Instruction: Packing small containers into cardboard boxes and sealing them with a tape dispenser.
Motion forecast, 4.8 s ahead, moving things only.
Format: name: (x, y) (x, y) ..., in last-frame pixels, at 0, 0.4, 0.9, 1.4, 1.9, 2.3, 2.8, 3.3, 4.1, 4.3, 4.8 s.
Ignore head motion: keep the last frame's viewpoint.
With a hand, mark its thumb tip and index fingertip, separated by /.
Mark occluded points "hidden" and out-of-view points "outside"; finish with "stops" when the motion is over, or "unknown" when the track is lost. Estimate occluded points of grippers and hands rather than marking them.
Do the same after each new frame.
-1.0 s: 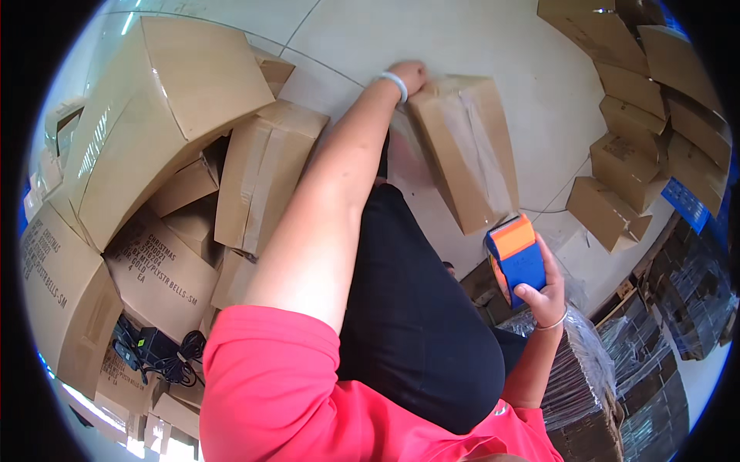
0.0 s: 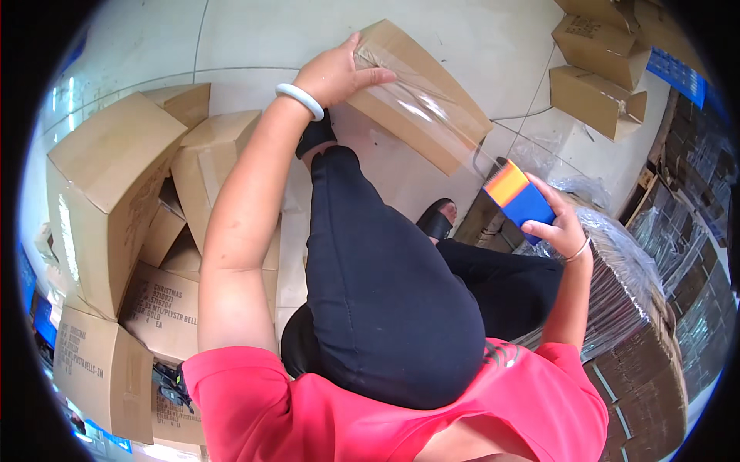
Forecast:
taped cardboard box: (414, 98) (411, 96) (427, 115) (433, 102) (462, 54) (467, 69) (466, 74) (460, 78) (433, 36) outside outside
blue and orange tape dispenser: (519, 199) (463, 175) (505, 178) (515, 166) (485, 142) (489, 139) (498, 129) (511, 131) (570, 173) (572, 181) (569, 168)
left hand: (390, 77)/(354, 35) (380, 78)/(360, 41) (422, 103)/(395, 68) (415, 65)/(406, 65) (435, 104)/(430, 22) (488, 62)/(490, 52) (501, 43)/(508, 10) (481, 63)/(481, 21) (465, 115)/(499, 101) outside (369, 7)/outside
right hand: (524, 231)/(528, 173) (451, 168)/(457, 150) (496, 161)/(509, 147) (513, 155)/(513, 146) (485, 120)/(485, 107) (485, 125)/(490, 107) (496, 117)/(500, 102) (510, 124)/(512, 109) (573, 175)/(574, 158) (577, 183)/(578, 166) (572, 173)/(574, 155)

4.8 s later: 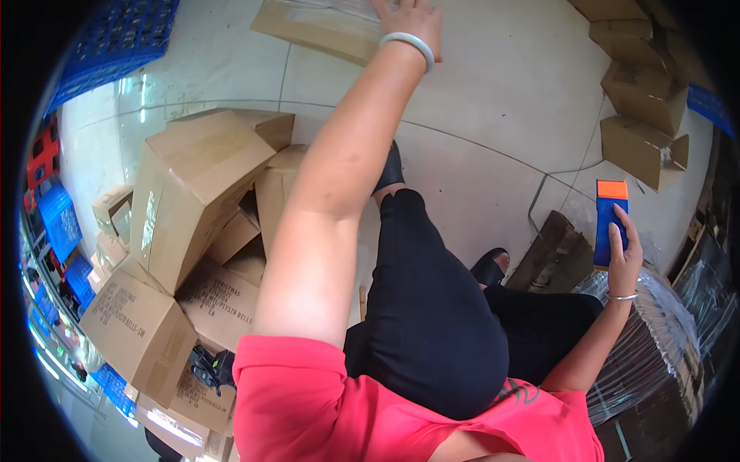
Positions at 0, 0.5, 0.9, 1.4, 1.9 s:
taped cardboard box: (330, 25) (315, 62) (336, 72) (260, 330) outside
blue and orange tape dispenser: (610, 222) (606, 225) (624, 243) (644, 271) (641, 286)
left hand: (437, 65)/(438, 11) (370, 79)/(306, 35) (383, 76)/(330, 13) (277, 327)/(214, 288) outside
right hand: (613, 226)/(616, 208) (608, 230)/(611, 211) (626, 240)/(631, 222) (650, 272)/(659, 252) (655, 298)/(662, 285)

